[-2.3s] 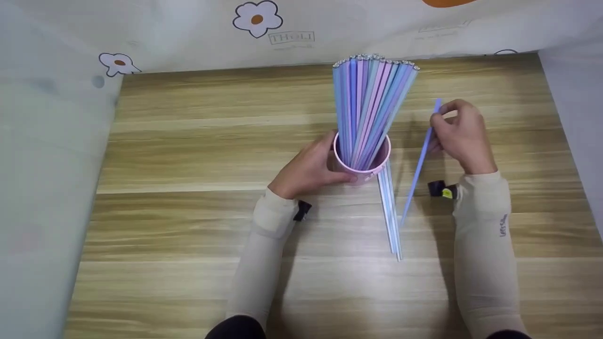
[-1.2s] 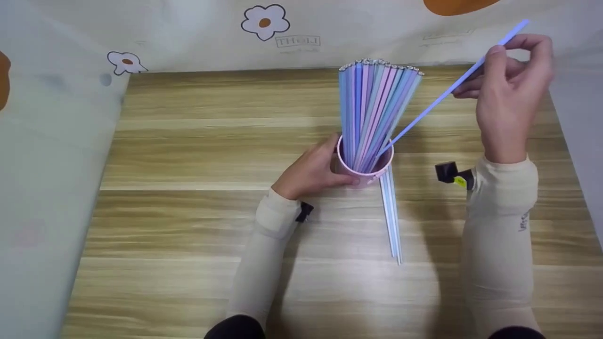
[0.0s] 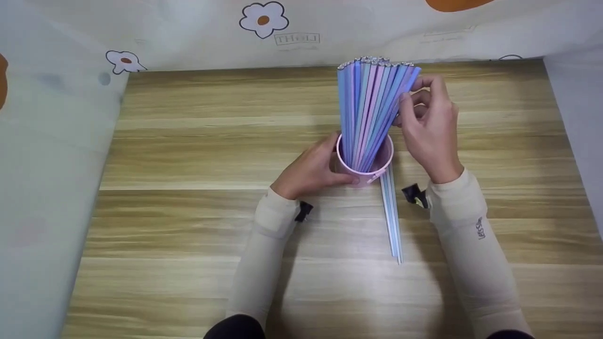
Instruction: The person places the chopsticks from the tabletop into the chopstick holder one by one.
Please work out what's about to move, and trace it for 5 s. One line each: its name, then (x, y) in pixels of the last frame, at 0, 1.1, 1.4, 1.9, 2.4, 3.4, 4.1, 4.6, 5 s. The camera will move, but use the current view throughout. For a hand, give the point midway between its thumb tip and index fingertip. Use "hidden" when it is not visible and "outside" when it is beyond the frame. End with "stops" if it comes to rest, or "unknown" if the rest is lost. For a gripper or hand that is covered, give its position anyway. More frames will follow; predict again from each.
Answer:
mint green chopstick: (395, 204) (395, 204) (395, 204) (396, 204) (399, 201) (433, 156) (447, 89) (409, 104) (395, 119)
right hand: (403, 93) (399, 131) (386, 148) (387, 149) (394, 151) (454, 102) (499, 34) (440, 52) (414, 83)

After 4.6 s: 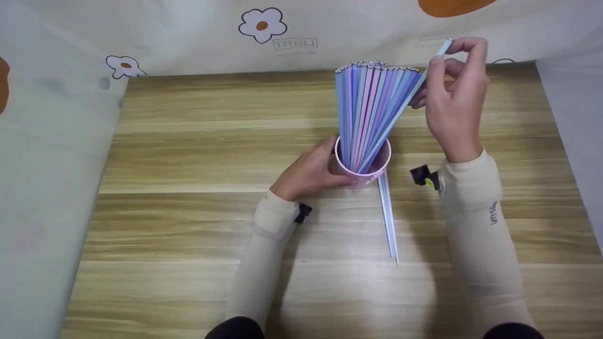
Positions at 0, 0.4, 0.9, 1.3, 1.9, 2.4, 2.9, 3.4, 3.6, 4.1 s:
mint green chopstick: (405, 106) (392, 122) (399, 123) stops
pale pink chopstick: (389, 206) (389, 206) (389, 206) (389, 206) (389, 206) (397, 206) (403, 194) (422, 154) (432, 142) (466, 94)
right hand: (434, 56) (410, 86) (420, 101) (399, 127) (383, 154) (385, 156) (400, 145) (445, 103) (464, 87) (535, 35)

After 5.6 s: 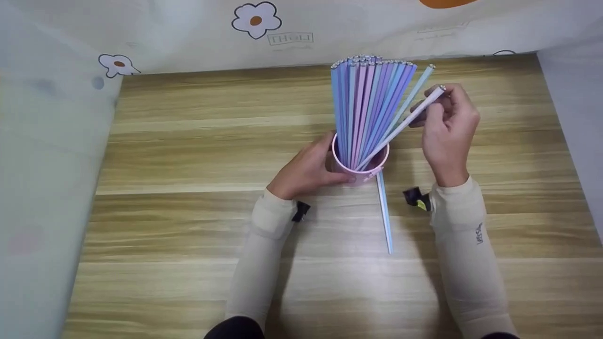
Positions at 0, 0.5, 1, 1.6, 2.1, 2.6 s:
light blue chopstick: (383, 198) (383, 198) (383, 198) (385, 198) (387, 197) (394, 192)
right hand: (428, 102) (383, 137) (375, 141) (377, 146) (379, 144) (391, 141)

